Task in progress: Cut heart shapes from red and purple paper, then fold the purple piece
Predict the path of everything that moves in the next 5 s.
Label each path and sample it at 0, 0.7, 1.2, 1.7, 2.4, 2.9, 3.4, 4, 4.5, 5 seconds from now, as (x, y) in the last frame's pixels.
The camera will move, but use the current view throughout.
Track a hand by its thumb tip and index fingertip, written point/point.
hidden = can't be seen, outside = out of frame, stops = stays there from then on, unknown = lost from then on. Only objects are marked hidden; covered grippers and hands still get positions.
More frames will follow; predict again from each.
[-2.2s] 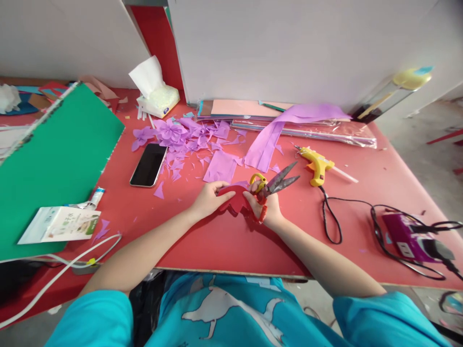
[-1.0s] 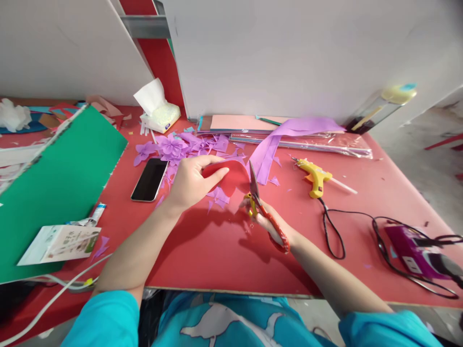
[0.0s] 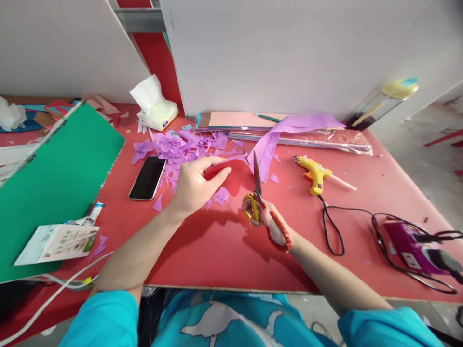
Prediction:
red and yellow handled scissors: (260, 199) (258, 197) (257, 198) (257, 198) (255, 199) (254, 200) (252, 199) (249, 201) stops
red heart-shaped paper cutout: (237, 176) (236, 176) (235, 177) (234, 177) (229, 179) (228, 180) (224, 181) (221, 181) (222, 187) (225, 191)
left hand: (228, 169)/(230, 165) (226, 169)/(228, 163) (226, 169)/(228, 163) (224, 169)/(226, 162) (222, 170)/(223, 162) (220, 171)/(222, 164) (219, 172)/(221, 161) (216, 173)/(218, 160) (218, 177)/(221, 155) (221, 180)/(225, 159)
right hand: (254, 208)/(244, 213) (263, 208)/(250, 216) (261, 208)/(251, 217) (252, 208)/(256, 220) (250, 214)/(259, 221) (251, 215)/(261, 219) (246, 215)/(258, 222) (248, 218)/(256, 224) (257, 214)/(256, 226) (256, 214)/(247, 224)

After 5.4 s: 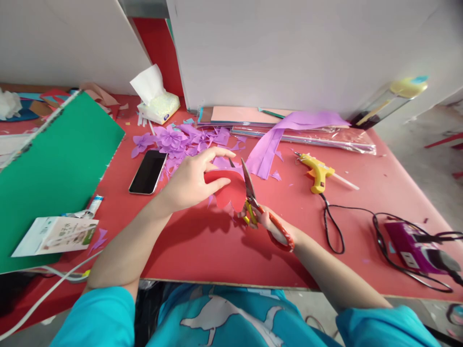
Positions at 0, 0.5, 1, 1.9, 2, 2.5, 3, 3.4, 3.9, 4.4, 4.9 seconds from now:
red and yellow handled scissors: (252, 198) (254, 198) (254, 199) (253, 199) (252, 199) (251, 199) (255, 197) (263, 193) (274, 194) (262, 194) (249, 195)
red heart-shaped paper cutout: (231, 190) (232, 191) (234, 191) (230, 190) (229, 190) (227, 191) (222, 190) (233, 206) (241, 200) (233, 191) (227, 185)
left hand: (227, 179)/(232, 159) (226, 181)/(231, 148) (228, 180)/(233, 151) (225, 179)/(231, 151) (224, 179)/(230, 151) (220, 180)/(230, 152) (220, 179)/(225, 150) (234, 198)/(244, 168) (245, 187)/(243, 181) (234, 178)/(235, 177) (224, 170)/(226, 168)
right hand: (261, 212)/(247, 220) (266, 213)/(251, 222) (265, 209)/(257, 222) (259, 210)/(257, 221) (255, 212)/(258, 222) (251, 209)/(263, 224) (248, 204)/(261, 224) (246, 206)/(251, 215) (250, 198)/(258, 206) unknown

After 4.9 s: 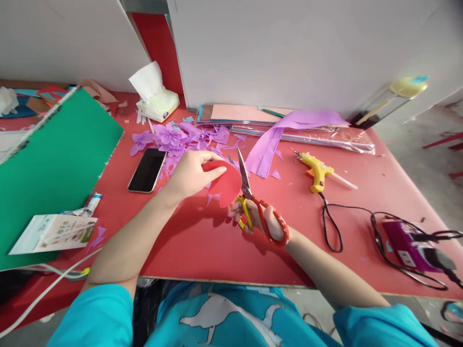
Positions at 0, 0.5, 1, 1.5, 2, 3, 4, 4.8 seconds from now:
red heart-shaped paper cutout: (226, 183) (227, 183) (227, 184) (227, 183) (227, 183) (224, 184) (225, 192) (228, 199)
left hand: (224, 168)/(226, 166) (225, 168)/(227, 166) (225, 167)/(227, 165) (225, 168)/(225, 161) (224, 170)/(221, 141) (223, 172)/(222, 140) (224, 175)/(224, 143) (229, 182)/(228, 140)
right hand: (270, 205)/(235, 211) (267, 214)/(234, 206) (265, 213)/(237, 214) (266, 217)/(247, 222) (264, 217)/(254, 222) (253, 213)/(257, 224) (268, 211)/(239, 211) (260, 218)/(242, 222)

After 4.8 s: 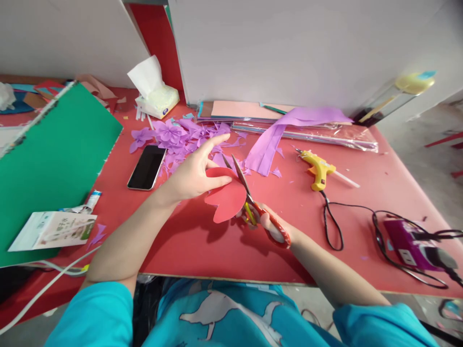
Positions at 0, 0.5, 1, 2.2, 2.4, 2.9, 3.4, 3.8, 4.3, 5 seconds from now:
red and yellow handled scissors: (249, 198) (249, 198) (248, 198) (252, 192) (253, 192) (250, 197) (251, 197) (251, 198) (252, 195) (269, 190)
red heart-shaped paper cutout: (228, 197) (227, 197) (227, 195) (228, 186) (228, 186) (230, 191) (231, 192) (232, 192) (231, 190) (241, 199)
left hand: (229, 180)/(228, 137) (229, 180)/(229, 136) (230, 176)/(230, 134) (229, 169)/(225, 123) (231, 170)/(226, 122) (233, 175)/(229, 125) (231, 176)/(228, 127) (229, 173)/(232, 132) (230, 172)/(229, 125) (243, 184)/(245, 145)
right hand: (261, 216)/(242, 220) (263, 216)/(254, 225) (263, 215)/(256, 223) (256, 205)/(248, 216) (262, 210)/(242, 211) (271, 220)/(239, 218) (273, 218)/(242, 222) (266, 214)/(254, 222) (257, 206)/(252, 220) (249, 202)/(253, 207)

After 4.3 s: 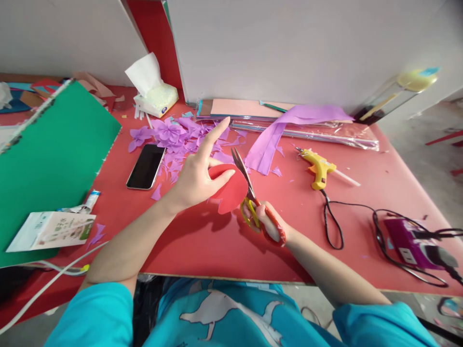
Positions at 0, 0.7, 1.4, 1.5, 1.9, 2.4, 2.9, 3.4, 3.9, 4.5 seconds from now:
red and yellow handled scissors: (252, 195) (269, 189) (269, 190) (266, 189) (256, 192) (253, 195) stops
red heart-shaped paper cutout: (231, 190) (241, 198) (238, 200) (236, 197) (230, 174) (231, 182) stops
left hand: (230, 171)/(229, 123) (243, 184)/(245, 144) (242, 193)/(247, 193) (240, 188)/(244, 188) (232, 165)/(229, 159) (234, 171)/(236, 165) (233, 175)/(235, 170) stops
right hand: (257, 206)/(252, 220) (249, 201)/(253, 206) (247, 202)/(253, 205) (247, 202)/(253, 206) (257, 209)/(243, 208) (259, 214)/(241, 210) (266, 216)/(240, 215) (264, 213)/(246, 221) (264, 214)/(239, 218) (274, 214)/(249, 223)

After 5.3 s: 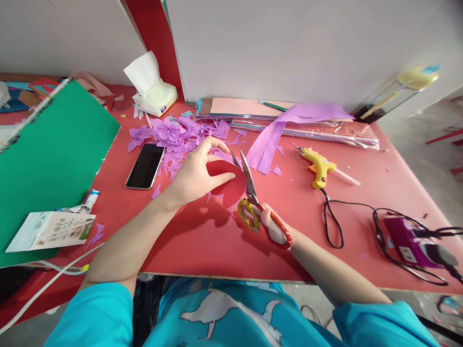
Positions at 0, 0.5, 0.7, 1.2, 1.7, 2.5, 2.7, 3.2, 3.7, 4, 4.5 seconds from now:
red and yellow handled scissors: (252, 196) (257, 185) (258, 182) (260, 176) stops
red heart-shaped paper cutout: (231, 184) (227, 175) (226, 172) (225, 182) (227, 197) (216, 202) (216, 202) (216, 202) (215, 201) (216, 201) (222, 192)
purple paper square: (221, 165) (221, 165) (221, 165) (221, 165) (221, 165) (221, 165) (221, 165) (222, 177) (225, 178) (225, 174) (230, 154)
left hand: (232, 174)/(226, 154) (228, 167)/(223, 154) (226, 163)/(221, 158) (229, 170)/(222, 177) (228, 188)/(224, 192) (206, 176)/(206, 172) (206, 177)/(202, 174) (210, 172)/(210, 167) (218, 163)/(218, 166) (218, 158)/(217, 163) (215, 153)/(222, 152)

